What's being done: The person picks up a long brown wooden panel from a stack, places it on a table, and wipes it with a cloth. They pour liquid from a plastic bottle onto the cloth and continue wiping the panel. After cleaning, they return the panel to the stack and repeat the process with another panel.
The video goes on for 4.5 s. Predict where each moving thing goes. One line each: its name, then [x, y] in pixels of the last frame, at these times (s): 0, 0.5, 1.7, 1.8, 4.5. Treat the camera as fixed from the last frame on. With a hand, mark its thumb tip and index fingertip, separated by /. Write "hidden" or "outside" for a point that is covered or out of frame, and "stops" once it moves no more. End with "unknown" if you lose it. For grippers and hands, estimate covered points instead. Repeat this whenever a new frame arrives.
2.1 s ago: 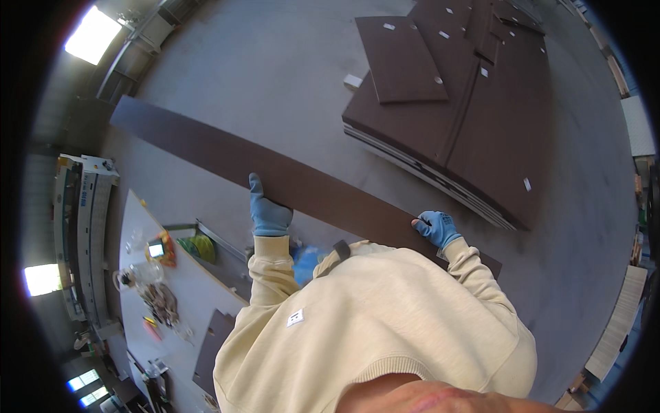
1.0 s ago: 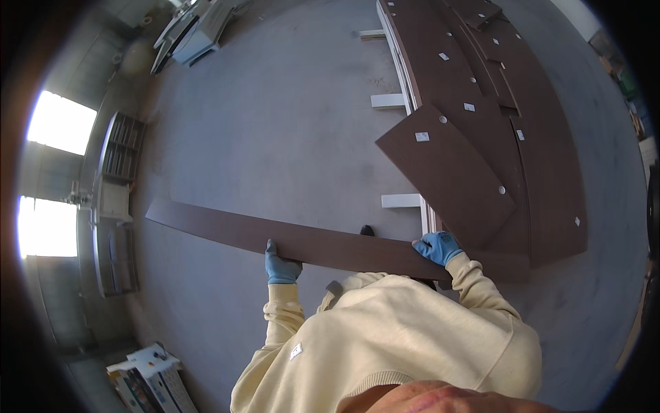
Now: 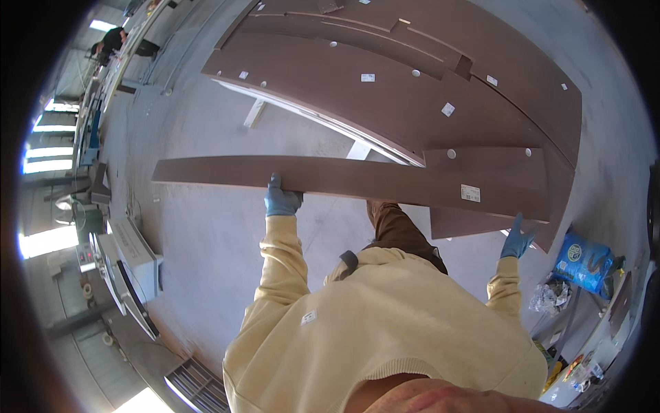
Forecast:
long brown wooden panel: [330, 177] [301, 72] [343, 40] [343, 39] [331, 33]
left hand: [276, 172]/[281, 168] [276, 61]/[282, 60] [305, 33]/[306, 33] stops
right hand: [518, 212]/[527, 217] [459, 138]/[457, 140] [428, 64]/[429, 65] [429, 65]/[431, 65] [413, 61]/[417, 61]

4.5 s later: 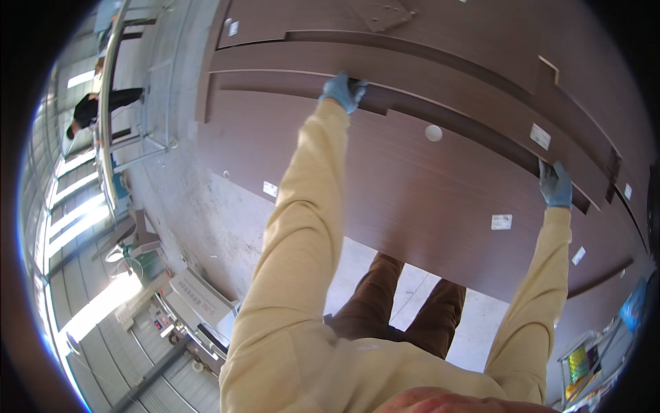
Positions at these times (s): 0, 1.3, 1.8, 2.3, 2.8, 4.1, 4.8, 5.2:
medium brown wooden strip: [210, 52] [210, 52] [210, 52] [210, 52] [210, 52] [213, 45] [239, 24] [210, 25]
left hand: [345, 73]/[355, 72] [364, 89]/[367, 94] [293, 222]/[299, 222] [292, 304]/[296, 302] [254, 287]/[258, 285] [163, 177]/[165, 178] [176, 65]/[181, 66] [209, 15]/[220, 19]
right hand: [556, 161]/[557, 152] [554, 189]/[549, 183] [406, 261]/[405, 261] [392, 309]/[398, 310] [334, 289]/[345, 287] [192, 116]/[202, 107] [204, 106]/[218, 92] [174, 104]/[183, 94]

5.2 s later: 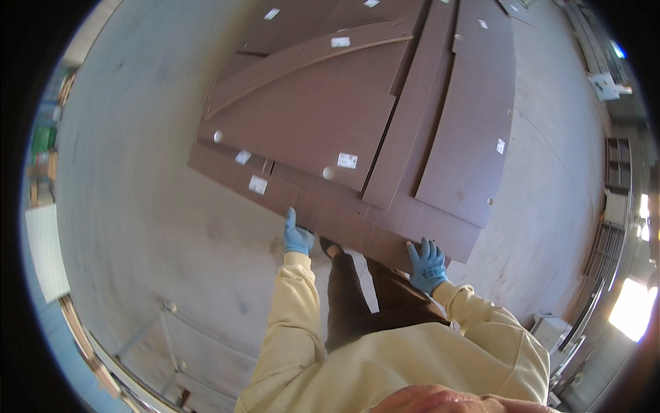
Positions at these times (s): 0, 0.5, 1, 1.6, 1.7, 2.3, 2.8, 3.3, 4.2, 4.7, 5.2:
long brown wooden panel: [426, 64] [426, 64] [426, 64] [425, 46] [425, 46] [429, 55] [430, 60] [433, 61] [437, 62] [436, 64] [432, 75]
medium brown wooden strip: [309, 210] [361, 145] [467, 136] [484, 133] stops
left hand: [292, 210]/[299, 206] [375, 175]/[369, 174] [456, 155]/[450, 153] [410, 153]/[391, 121] [409, 152]/[394, 120] [406, 173]/[388, 137] [406, 175]/[393, 138] [406, 177]/[392, 139] [410, 169]/[398, 133] [412, 167]/[400, 132] [417, 166]/[401, 132]
right hand: [411, 273]/[411, 242] [415, 283]/[441, 253] [435, 259]/[463, 247] [439, 230]/[460, 220] [434, 225]/[453, 214] [387, 233]/[404, 219] [370, 236]/[381, 235] [368, 237]/[376, 239] [374, 229]/[379, 234] [380, 229]/[382, 234] [383, 230]/[385, 233]

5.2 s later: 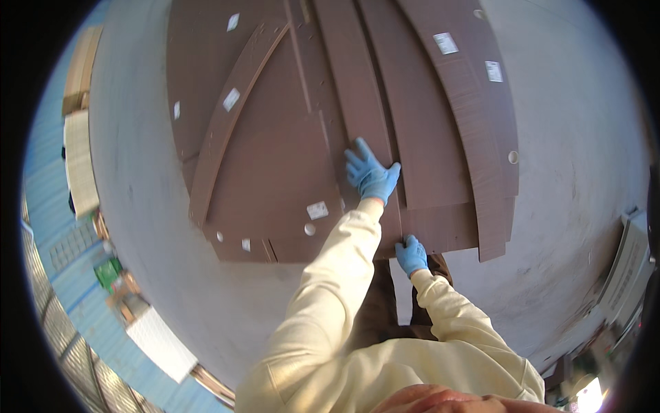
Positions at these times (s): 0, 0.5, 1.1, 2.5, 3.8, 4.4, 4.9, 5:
long brown wooden panel: [345, 46] [357, 103] stops
short brown wooden strip: [226, 110] [226, 110] [213, 149] [247, 252] [296, 250] [285, 246] [318, 214] [328, 208]
left hand: [397, 166]/[356, 140] [277, 147]/[249, 141] [239, 151]/[207, 141] [266, 280]/[270, 266] [297, 256]/[308, 248] [282, 250]/[294, 234] [330, 224]/[328, 214] [339, 221]/[334, 210]
right hand: [398, 243]/[404, 242] [408, 240]/[412, 237] [413, 241]/[415, 241] [326, 269]/[338, 250] [340, 248]/[357, 238] [350, 254]/[367, 247] [419, 225]/[430, 209] [447, 205]/[473, 183]

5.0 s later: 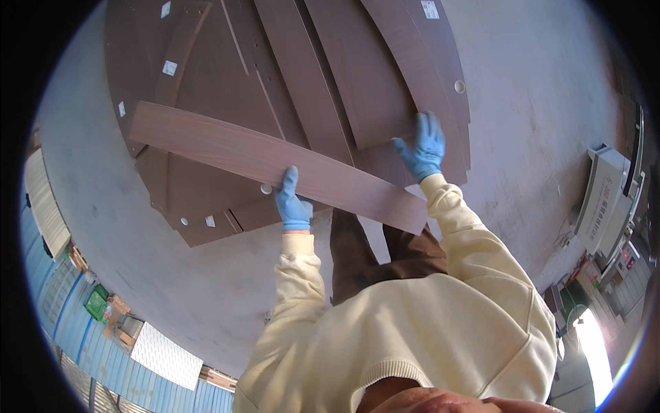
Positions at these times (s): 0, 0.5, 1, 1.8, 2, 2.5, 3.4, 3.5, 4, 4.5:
short brown wooden strip: [278, 161] [337, 69] [405, 20] [399, 20] stops
short brown strip with drilled holes: [166, 80] [166, 80] [166, 80] [166, 80] [166, 80] [166, 80] [166, 80] [166, 80] [168, 93] [168, 102]
left hand: [291, 171]/[285, 163] [373, 108]/[365, 103] [426, 65]/[421, 64] [248, 102]/[241, 97] [205, 117]/[192, 115] [235, 132]/[216, 127] [280, 114]/[259, 102] [235, 108]/[211, 98] [186, 118]/[154, 112] [181, 117]/[152, 109]
right hand: [398, 139]/[421, 114] [433, 156]/[434, 130] [432, 131]/[456, 101] [425, 125]/[450, 94] [428, 124]/[452, 94] [430, 122]/[456, 92] [426, 122]/[452, 89] [427, 122]/[452, 89] [435, 121]/[460, 91] unknown

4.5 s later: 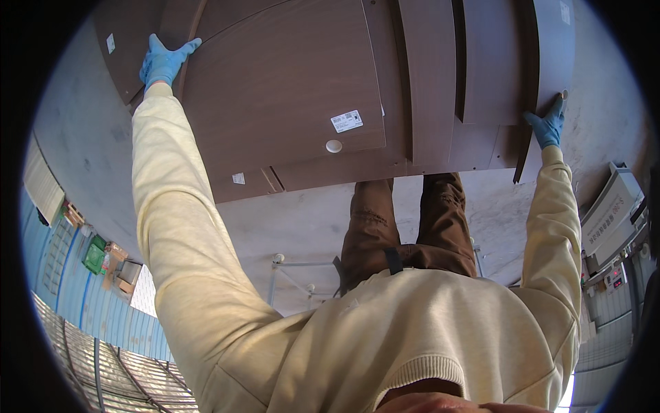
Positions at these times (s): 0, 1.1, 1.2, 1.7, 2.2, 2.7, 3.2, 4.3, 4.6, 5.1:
medium brown wooden strip: hidden hidden hidden [553, 56] [573, 41] [559, 60] [349, 265] [229, 327] [199, 332] [137, 319]
short brown wooden strip: [553, 41] [540, 56] [548, 57] [555, 52] [585, 50] [552, 73] [360, 275] [233, 329] [203, 328] [142, 308]
short brown strip with drilled holes: [179, 23] [539, 37] [544, 34] [541, 28] [572, 38] [522, 105] [357, 277] [240, 330] [209, 331] [147, 314]
left hand: [200, 42]/[154, 35] [572, 48]/[510, 8] [575, 46]/[518, 14] [548, 44]/[508, 17] [572, 41]/[533, 26] [526, 131]/[508, 110] [390, 260]/[388, 224] [241, 319]/[238, 301] [210, 321]/[206, 305] [150, 308]/[146, 290]

